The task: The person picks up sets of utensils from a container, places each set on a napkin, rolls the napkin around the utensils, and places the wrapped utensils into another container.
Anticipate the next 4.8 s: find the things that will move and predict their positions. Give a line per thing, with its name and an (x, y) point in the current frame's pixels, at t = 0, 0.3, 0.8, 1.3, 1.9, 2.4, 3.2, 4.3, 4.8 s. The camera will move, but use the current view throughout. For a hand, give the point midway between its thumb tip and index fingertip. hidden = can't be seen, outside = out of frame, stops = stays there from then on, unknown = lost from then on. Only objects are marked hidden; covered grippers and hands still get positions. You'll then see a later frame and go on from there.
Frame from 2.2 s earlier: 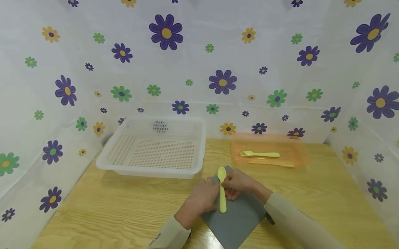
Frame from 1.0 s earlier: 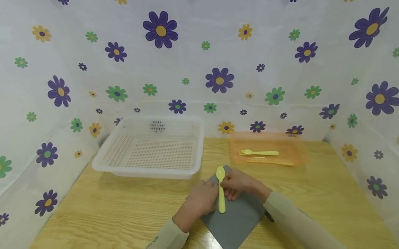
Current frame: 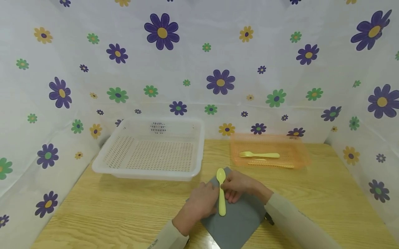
left hand: (209, 195) (209, 195) (209, 195) (209, 196) (209, 196) (209, 196) (210, 196) (223, 171) (226, 163)
right hand: (216, 187) (216, 186) (223, 188) (226, 195) (228, 198) (228, 199) (228, 198) (245, 169) (254, 155)

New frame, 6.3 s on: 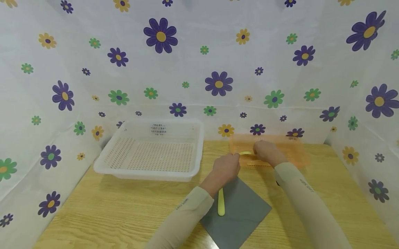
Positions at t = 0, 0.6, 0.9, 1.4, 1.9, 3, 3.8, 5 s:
yellow plastic fork: (251, 154) (250, 147) (251, 147) (251, 147) (251, 140) (252, 132) (241, 151) (228, 171)
left hand: (228, 160) (227, 161) (228, 161) (228, 161) (228, 161) (224, 163) (218, 172) (210, 183)
right hand: (246, 154) (246, 151) (246, 152) (246, 151) (246, 144) (242, 134) (232, 149) (220, 168)

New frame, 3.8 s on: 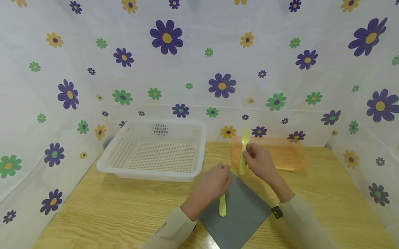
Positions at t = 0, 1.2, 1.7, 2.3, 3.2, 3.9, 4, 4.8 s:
yellow plastic fork: (244, 151) (231, 172) (225, 181) (226, 186) (227, 190) (229, 192) stops
left hand: (220, 172) (212, 184) (207, 183) (204, 184) (204, 189) (208, 193) stops
right hand: (234, 150) (223, 169) (218, 177) (219, 181) (220, 186) (222, 189) stops

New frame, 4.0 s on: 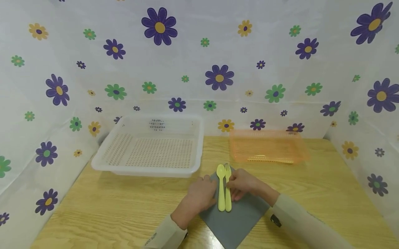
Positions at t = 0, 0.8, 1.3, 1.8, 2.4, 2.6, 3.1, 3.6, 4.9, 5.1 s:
left hand: (206, 188) (208, 188) (208, 189) (208, 189) (208, 188) (208, 189) (208, 189) (208, 189) (230, 162) (232, 160)
right hand: (221, 184) (222, 186) (222, 186) (221, 186) (222, 186) (222, 185) (223, 185) (226, 184) (252, 154) (256, 152)

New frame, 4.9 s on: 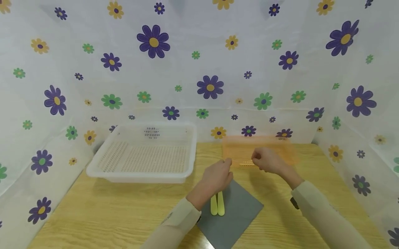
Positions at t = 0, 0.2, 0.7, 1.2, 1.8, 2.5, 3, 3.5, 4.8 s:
yellow plastic knife: (251, 165) (251, 165) (251, 165) (251, 165) (251, 165) (259, 157) (259, 157) (258, 155) (253, 141)
right hand: (243, 158) (247, 157) (252, 154) (254, 155) (253, 157) (253, 156) (253, 157) (254, 155) (244, 141)

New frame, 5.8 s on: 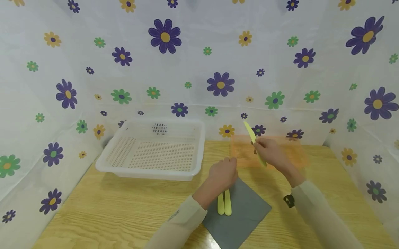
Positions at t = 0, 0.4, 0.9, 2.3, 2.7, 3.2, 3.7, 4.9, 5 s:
yellow plastic knife: (256, 144) (248, 154) (241, 179) (236, 190) stops
left hand: (225, 166) (221, 172) (215, 179) (207, 187) (208, 189) stops
right hand: (244, 145) (238, 158) (231, 176) (229, 189) (230, 189) (229, 188) (231, 194) stops

